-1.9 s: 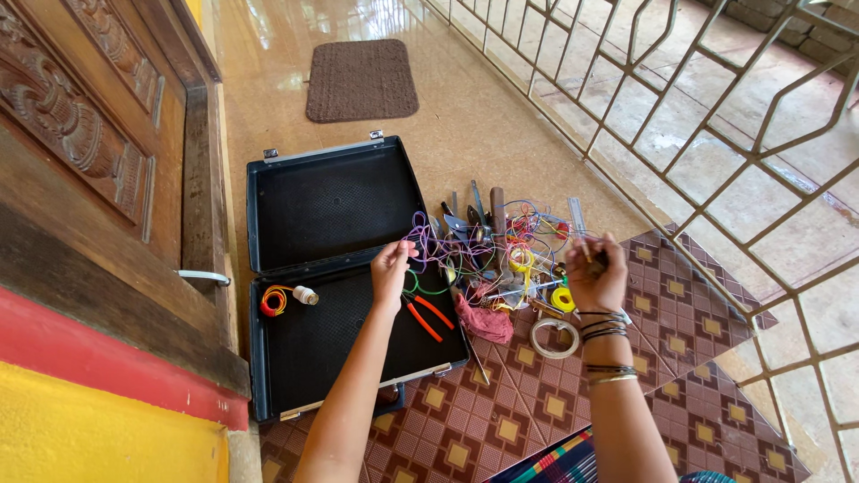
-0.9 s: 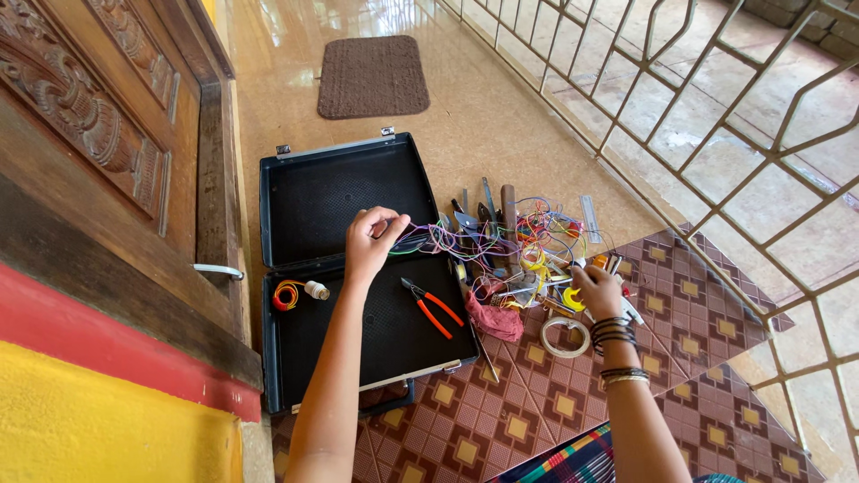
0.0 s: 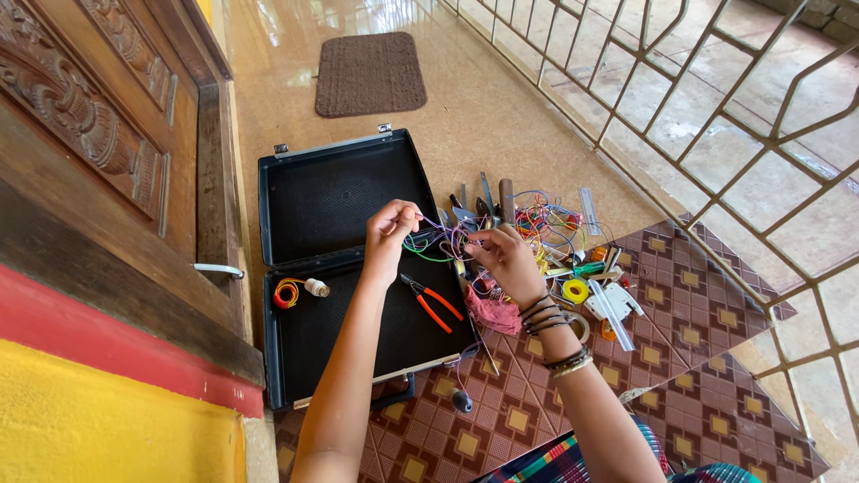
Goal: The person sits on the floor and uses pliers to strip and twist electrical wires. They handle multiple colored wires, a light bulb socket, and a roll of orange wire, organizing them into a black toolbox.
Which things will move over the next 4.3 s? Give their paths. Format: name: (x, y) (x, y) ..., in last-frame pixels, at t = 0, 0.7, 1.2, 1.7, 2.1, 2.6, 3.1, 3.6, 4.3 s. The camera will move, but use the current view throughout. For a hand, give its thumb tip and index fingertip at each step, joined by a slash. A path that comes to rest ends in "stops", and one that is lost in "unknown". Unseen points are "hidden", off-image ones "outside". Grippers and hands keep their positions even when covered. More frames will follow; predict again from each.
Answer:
purple wire with bulb socket: (452, 244) (455, 248) (439, 232) (471, 253) (467, 250) (470, 251) (469, 262) (473, 257) (476, 249)
left hand: (414, 209)/(421, 218) (460, 246)/(452, 239) (384, 193)/(399, 205) (443, 224)/(452, 239) (443, 235)/(453, 222) (450, 252)/(461, 223) (459, 243)/(458, 244) (473, 242)/(445, 234) (473, 232)/(488, 218)
right hand: (470, 249)/(474, 236) (470, 237)/(469, 233) (497, 254)/(498, 247) (516, 239)/(511, 235) (588, 212)/(573, 221) (534, 230)/(533, 222) (528, 224)/(525, 226) (487, 251)/(514, 224) (469, 259)/(474, 241)

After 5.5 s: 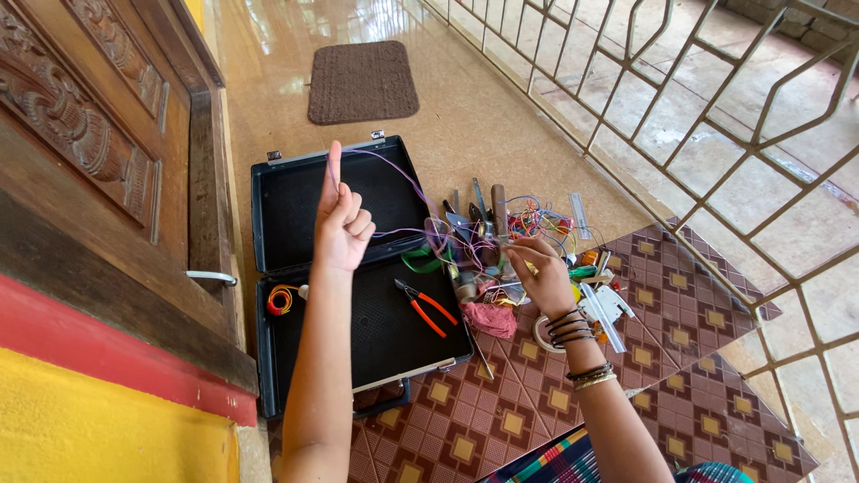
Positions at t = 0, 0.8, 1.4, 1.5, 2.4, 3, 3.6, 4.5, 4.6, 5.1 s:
purple wire with bulb socket: (440, 236) (450, 242) (482, 246) (490, 248) (491, 249) (473, 247) (474, 246) (495, 262) (494, 265) (484, 258)
left hand: (345, 188)/(332, 150) (410, 202)/(407, 182) (487, 248)/(491, 243) (495, 256)/(497, 252) (459, 197)/(457, 190) (432, 192)/(439, 192) (445, 211)/(434, 195) (494, 227)/(496, 226) (497, 232)/(502, 226) (483, 238)/(488, 216)
right hand: (509, 256)/(504, 248) (493, 229)/(484, 241) (526, 214)/(518, 233) (533, 212)/(524, 231) (517, 283)/(538, 259) (541, 277)/(546, 279) (559, 237)/(552, 245) (515, 260)/(504, 259) (508, 264)/(497, 262) (527, 261)/(561, 246)

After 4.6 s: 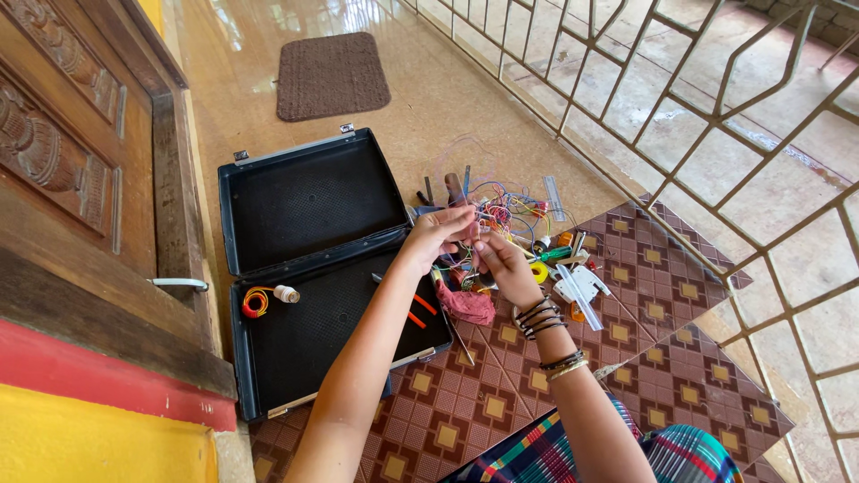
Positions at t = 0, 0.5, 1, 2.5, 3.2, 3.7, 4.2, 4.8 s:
purple wire with bulb socket: (467, 248) (457, 243) (448, 252) (440, 231) (386, 204) (361, 196) (369, 207) (253, 201)
tangle of multicolored wires: (506, 219) (506, 219) (506, 219) (506, 219) (506, 219) (506, 219) (506, 219) (489, 215)
left hand: (467, 215)/(473, 210) (453, 222)/(459, 200) (444, 219)/(442, 194) (456, 243)/(462, 229) (405, 209)/(392, 193) (376, 194)/(377, 193) (371, 190)/(377, 206) (250, 183)/(259, 196)
right hand: (480, 246)/(470, 246) (500, 243)/(533, 227) (466, 264)/(460, 257) (467, 218)/(462, 219) (478, 228)/(476, 228) (533, 230)/(522, 236) (463, 252)/(467, 221) (476, 242)/(480, 235)

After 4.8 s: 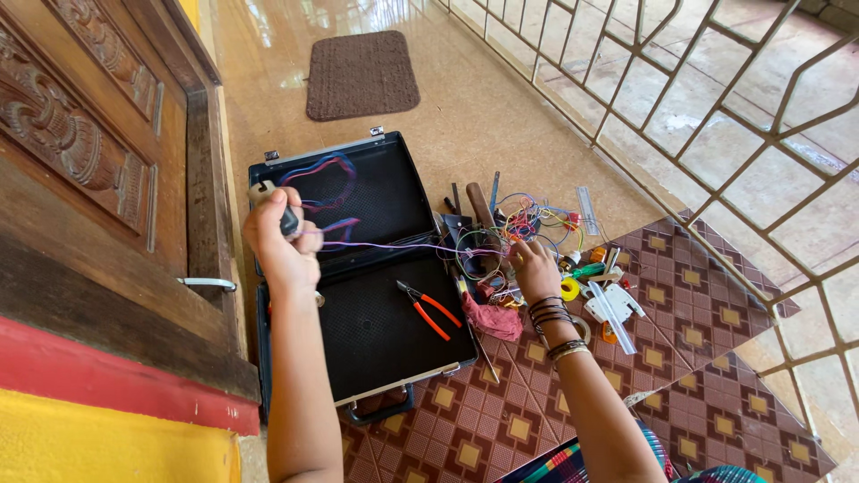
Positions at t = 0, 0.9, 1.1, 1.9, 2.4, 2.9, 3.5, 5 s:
purple wire with bulb socket: (285, 215) (505, 256) (486, 254) (378, 225) (338, 209) (398, 234) (484, 227) (358, 170)
left hand: (283, 196)/(291, 209) (527, 271)/(518, 265) (512, 270)/(511, 263) (370, 210)/(374, 212) (302, 192)/(315, 194) (431, 227)/(405, 231) (524, 221)/(519, 220) (329, 119)/(336, 126)
right hand: (508, 255)/(512, 249) (527, 251)/(526, 245) (528, 251)/(529, 246) (525, 246)/(524, 243) (537, 218)/(541, 214) (526, 226)/(531, 224) (515, 241)/(520, 237) (557, 243)/(550, 230)

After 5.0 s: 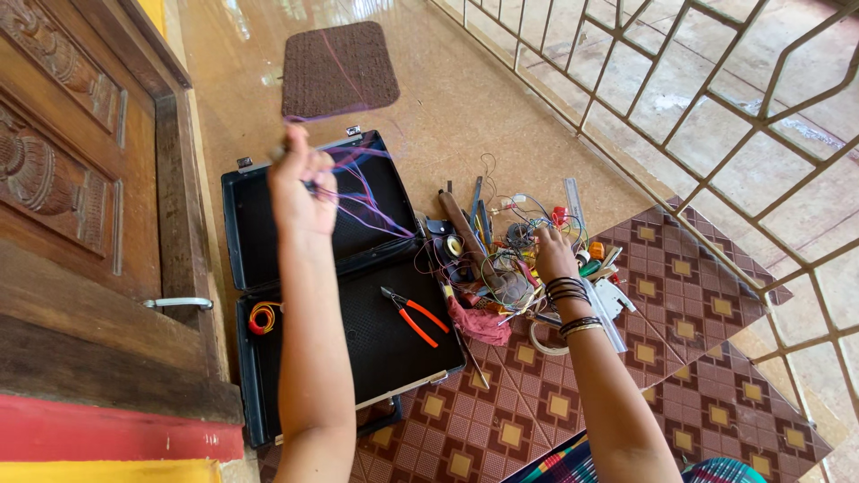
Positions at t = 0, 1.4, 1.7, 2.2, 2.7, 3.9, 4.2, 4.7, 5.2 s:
purple wire with bulb socket: (326, 185) (360, 257) (350, 259) (370, 283) (379, 272) (376, 301) (375, 294) (359, 287) (353, 285)
tangle of multicolored wires: (529, 244) (489, 269) stops
left hand: (290, 132)/(299, 139) (369, 256)/(355, 229) (355, 260)/(346, 239) (370, 281)/(382, 278) (378, 261)/(383, 241) (383, 283)/(391, 280) (372, 272)/(380, 259) (358, 253)/(364, 238) (345, 254)/(353, 237)
right hand: (543, 245)/(536, 232) (444, 285)/(479, 274) (384, 276)/(387, 273) (376, 279)/(382, 273) (391, 262)/(391, 258) (381, 264)/(382, 261) (379, 253)/(375, 251) (370, 276)/(366, 265) (371, 290)/(360, 278)

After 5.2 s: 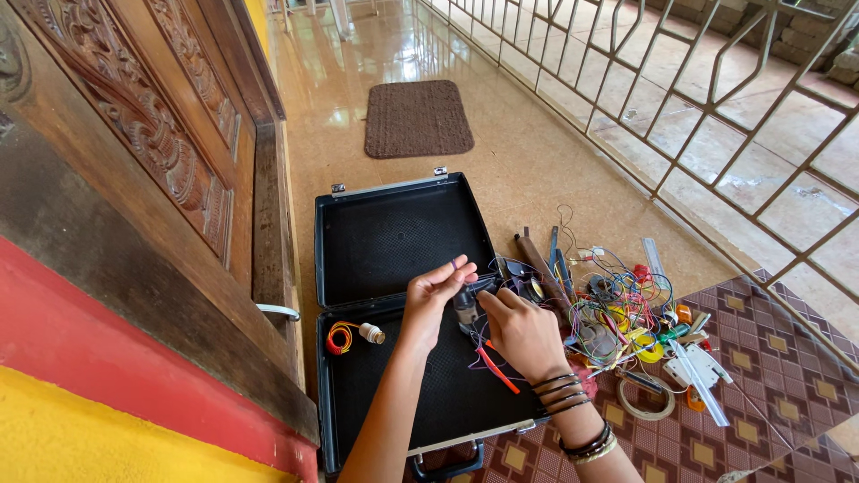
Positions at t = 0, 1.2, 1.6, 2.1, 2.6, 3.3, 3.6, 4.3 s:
purple wire with bulb socket: (468, 303) (486, 318) (466, 303) (466, 303) (470, 303) (430, 307) (427, 308) (432, 317)
left hand: (462, 273)/(466, 257) (481, 317)/(490, 320) (455, 288)/(463, 270) (458, 301)/(471, 290) (462, 307)/(473, 306) (400, 272)/(418, 274) (410, 285)/(406, 280) (429, 311)/(432, 319)
right hand: (489, 310)/(480, 297) (497, 305)/(497, 300) (475, 291)/(472, 288) (477, 312)/(476, 306) (487, 301)/(480, 291) (478, 310)/(471, 298) (460, 323)/(454, 308) (491, 336)/(486, 316)

